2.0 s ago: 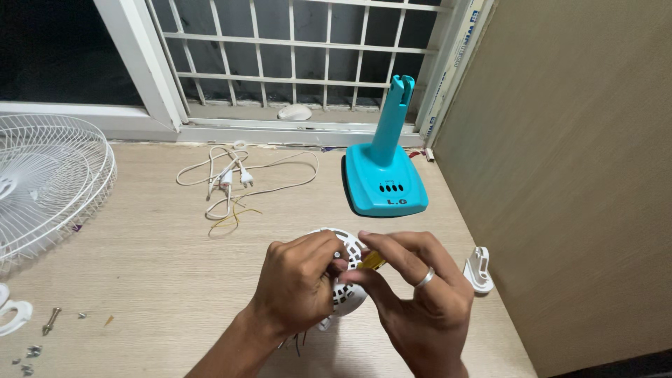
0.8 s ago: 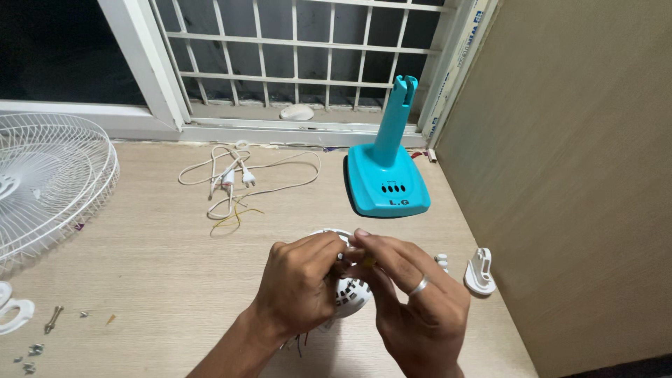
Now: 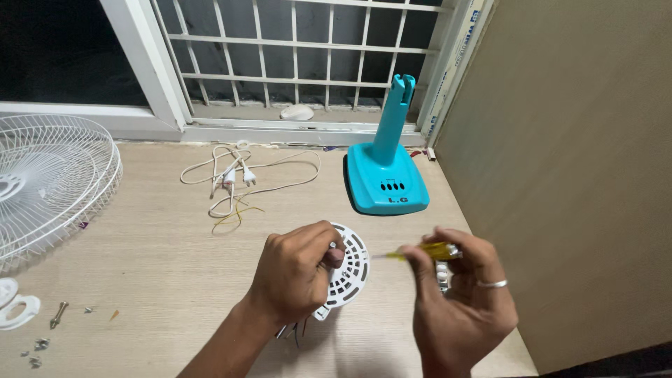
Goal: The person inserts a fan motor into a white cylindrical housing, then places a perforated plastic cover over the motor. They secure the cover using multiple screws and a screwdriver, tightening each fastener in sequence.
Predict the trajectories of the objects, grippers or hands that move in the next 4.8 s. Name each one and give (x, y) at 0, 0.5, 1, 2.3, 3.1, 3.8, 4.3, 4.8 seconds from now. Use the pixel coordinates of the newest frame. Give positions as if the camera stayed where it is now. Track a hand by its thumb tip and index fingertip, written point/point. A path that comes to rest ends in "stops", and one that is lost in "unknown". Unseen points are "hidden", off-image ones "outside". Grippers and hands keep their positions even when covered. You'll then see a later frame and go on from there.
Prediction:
white fan motor housing with perforated cover: (338, 275) (336, 276) (338, 280) (342, 289) (321, 276) (311, 320) (319, 304) (309, 297)
yellow-handled screwdriver: (420, 253) (411, 253) (383, 261) (357, 258) (397, 260) (400, 309) (382, 313) (361, 350)
left hand: (313, 261)/(327, 257) (306, 261)/(322, 262) (318, 262)/(327, 264) (323, 266)/(340, 257) (290, 259)/(307, 264) (289, 304)/(297, 317) (315, 293)/(320, 303) (315, 321)/(315, 325)
right hand: (405, 249)/(436, 228) (416, 246)/(439, 222) (366, 263)/(393, 218) (349, 269)/(352, 232) (395, 259)/(417, 253) (387, 316)/(396, 314) (388, 323)/(384, 303) (363, 365)/(366, 341)

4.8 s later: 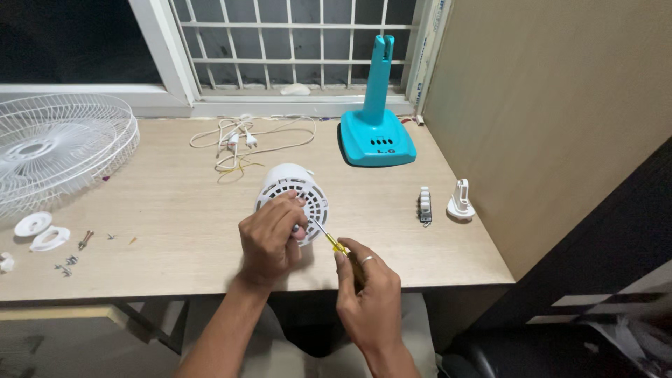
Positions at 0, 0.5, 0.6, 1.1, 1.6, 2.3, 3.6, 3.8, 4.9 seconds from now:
yellow-handled screwdriver: (339, 247) (335, 249) (334, 248) (338, 252) (337, 261) (330, 267) stops
left hand: (297, 214)/(298, 222) (301, 217)/(298, 227) (305, 216)/(299, 226) (319, 228)/(313, 228) (331, 249)/(321, 243) (305, 261)/(312, 232) (304, 245)/(306, 240) (303, 247)/(307, 241) (280, 259)/(296, 201)
right hand: (340, 257)/(343, 241) (333, 258)/(335, 241) (333, 258)/(333, 242) (335, 258)/(337, 246) (336, 267)/(340, 254) (327, 270)/(333, 260) (324, 262)/(325, 260) (323, 260)/(327, 259) (319, 267)/(334, 251)

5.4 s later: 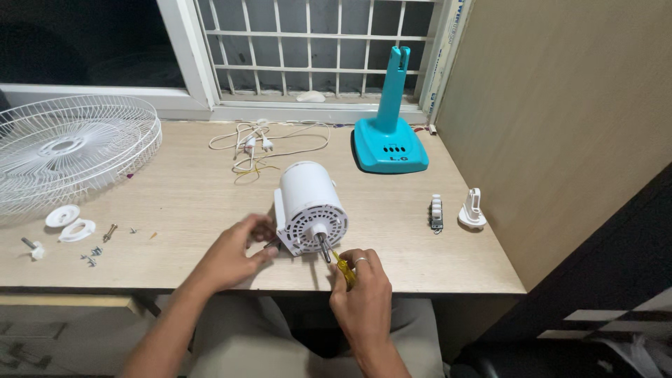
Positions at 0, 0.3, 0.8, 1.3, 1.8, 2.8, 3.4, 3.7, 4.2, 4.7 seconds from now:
white fan motor housing with perforated cover: (311, 206) (310, 205) (309, 206) (305, 206) (299, 207) stops
yellow-handled screwdriver: (343, 268) (342, 267) (339, 266) (343, 262) (346, 258) (351, 254) (341, 250) (349, 254) (351, 255) (382, 235)
left hand: (278, 253)/(273, 223) (278, 244)/(281, 235) (275, 245)/(276, 241) (283, 248)/(277, 235) (283, 248)/(280, 248) stops
right hand: (336, 267)/(342, 262) (334, 267)/(338, 261) (333, 267)/(337, 261) (336, 265)/(342, 256) (339, 256)/(341, 248) (339, 247)/(346, 247) (338, 247)/(340, 243) (340, 251)/(344, 243) (339, 247)/(342, 245) (373, 239)/(380, 231)

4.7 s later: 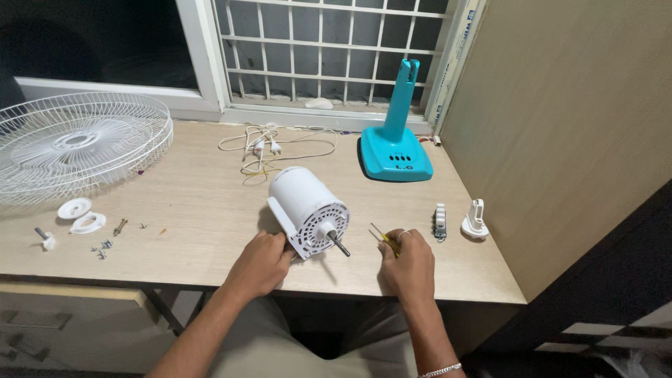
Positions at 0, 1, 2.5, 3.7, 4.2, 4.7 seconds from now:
left hand: (293, 249)/(287, 252) (292, 222)/(298, 246) (295, 237)/(292, 212) (282, 225)/(295, 208) (272, 232)/(290, 220) (307, 231)/(293, 216)
right hand: (382, 245)/(389, 237) (329, 175)/(334, 170) (298, 249)/(340, 174) (297, 240)/(336, 176) (298, 237)/(337, 176) (299, 239)/(330, 177)

